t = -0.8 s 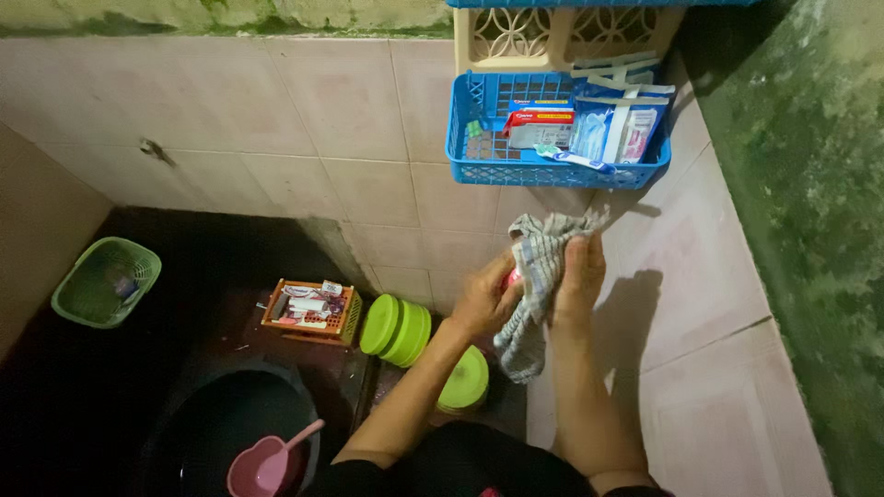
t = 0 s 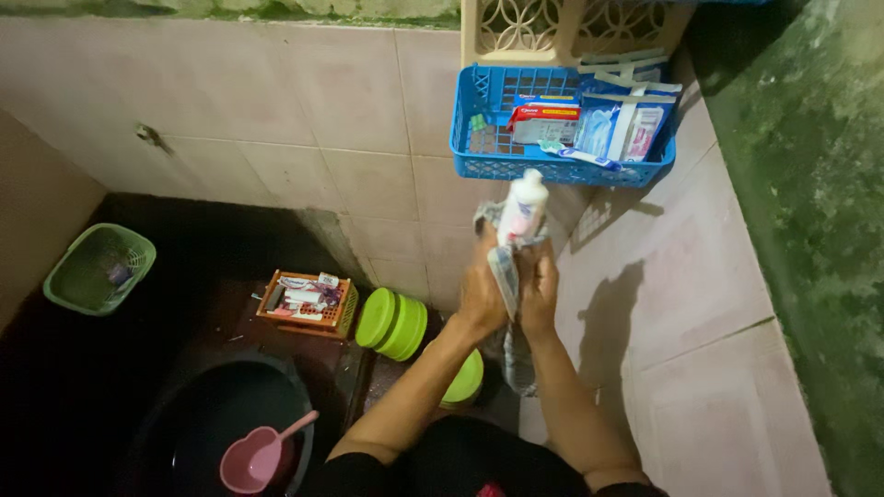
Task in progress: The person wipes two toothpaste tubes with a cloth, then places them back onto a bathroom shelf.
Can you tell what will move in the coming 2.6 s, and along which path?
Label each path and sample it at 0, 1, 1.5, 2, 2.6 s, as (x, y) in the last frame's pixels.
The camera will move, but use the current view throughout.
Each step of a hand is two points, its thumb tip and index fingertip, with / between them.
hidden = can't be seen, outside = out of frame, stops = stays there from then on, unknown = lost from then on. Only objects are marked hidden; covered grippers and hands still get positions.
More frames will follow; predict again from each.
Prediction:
white and red toothpaste tube: (519, 225) (473, 205) (498, 196) (500, 207) (554, 210)
grey checked cloth: (508, 287) (498, 299) (495, 316) (497, 316) (481, 300)
left hand: (512, 256)/(500, 220) (485, 230)/(475, 220) (493, 237)/(501, 228) (490, 240)/(501, 233) (483, 252)/(483, 219)
right hand: (531, 251)/(530, 227) (518, 257)/(509, 253) (523, 260)/(513, 250) (548, 256)/(553, 219) (537, 244)/(561, 202)

